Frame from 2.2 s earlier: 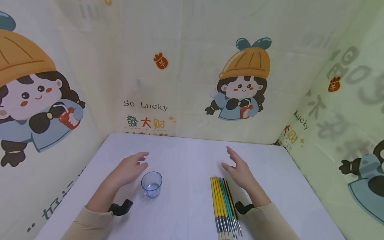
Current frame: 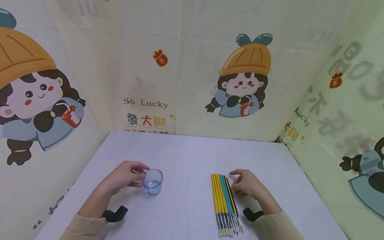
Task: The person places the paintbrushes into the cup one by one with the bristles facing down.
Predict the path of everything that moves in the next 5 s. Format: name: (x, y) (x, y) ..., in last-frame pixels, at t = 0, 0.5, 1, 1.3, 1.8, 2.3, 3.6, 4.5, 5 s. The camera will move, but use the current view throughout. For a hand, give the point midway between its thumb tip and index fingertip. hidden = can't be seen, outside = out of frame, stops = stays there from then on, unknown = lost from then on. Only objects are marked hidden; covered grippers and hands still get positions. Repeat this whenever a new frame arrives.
dark navy paintbrush: (234, 202) (234, 202) (235, 199) (236, 198) (238, 196) (238, 195) (222, 173) (200, 159) (184, 154)
right hand: (231, 183) (229, 185) (231, 184) (231, 185) (231, 184) (231, 182) (223, 155) (205, 142) (189, 136)

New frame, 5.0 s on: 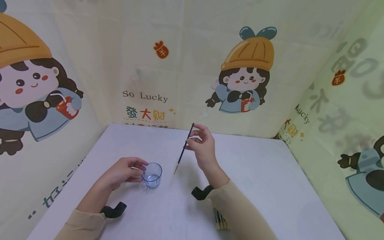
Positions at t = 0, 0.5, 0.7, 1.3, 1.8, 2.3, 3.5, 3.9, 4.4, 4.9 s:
dark navy paintbrush: (184, 149) (170, 147) (167, 147) (157, 156) (154, 160) (141, 166) stops
right hand: (189, 131) (176, 129) (171, 130) (156, 138) (150, 144) (149, 147) (173, 147) (182, 148) (194, 148) (209, 144)

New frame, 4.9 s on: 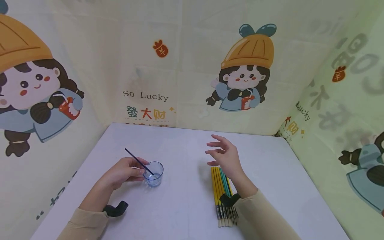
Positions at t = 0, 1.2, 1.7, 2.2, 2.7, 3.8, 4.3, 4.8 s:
right hand: (209, 142) (229, 154) (230, 163) (231, 171) (229, 176) (229, 180) stops

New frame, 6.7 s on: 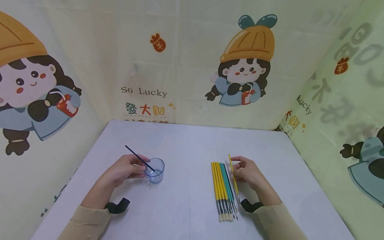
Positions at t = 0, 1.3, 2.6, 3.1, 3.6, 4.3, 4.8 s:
thin yellow paintbrush: (235, 181) (223, 165) (204, 152) (193, 147) (184, 142) (166, 142) (161, 146)
right hand: (232, 167) (222, 151) (205, 139) (193, 135) (184, 131) (167, 128) (159, 134)

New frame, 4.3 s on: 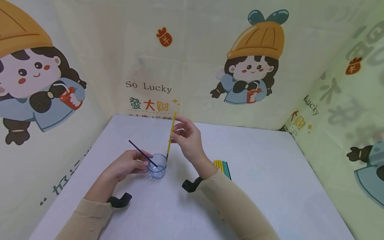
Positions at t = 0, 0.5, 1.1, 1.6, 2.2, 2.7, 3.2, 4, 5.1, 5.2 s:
thin yellow paintbrush: (170, 139) (164, 143) (162, 150) (148, 152) stops
right hand: (171, 125) (163, 130) (158, 138) (160, 141) (173, 141) (184, 142) (196, 143) (217, 150) (232, 165) (232, 167)

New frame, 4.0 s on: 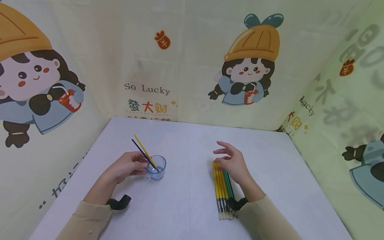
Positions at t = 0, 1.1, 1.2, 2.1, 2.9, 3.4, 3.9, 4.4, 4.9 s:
thin black paintbrush: (231, 185) (231, 185) (231, 185) (231, 185) (237, 183) (236, 182) (235, 179) (229, 172) (219, 160)
right hand: (216, 151) (230, 166) (230, 167) (229, 172) (229, 173) (230, 173) (228, 172) (224, 160) (215, 147)

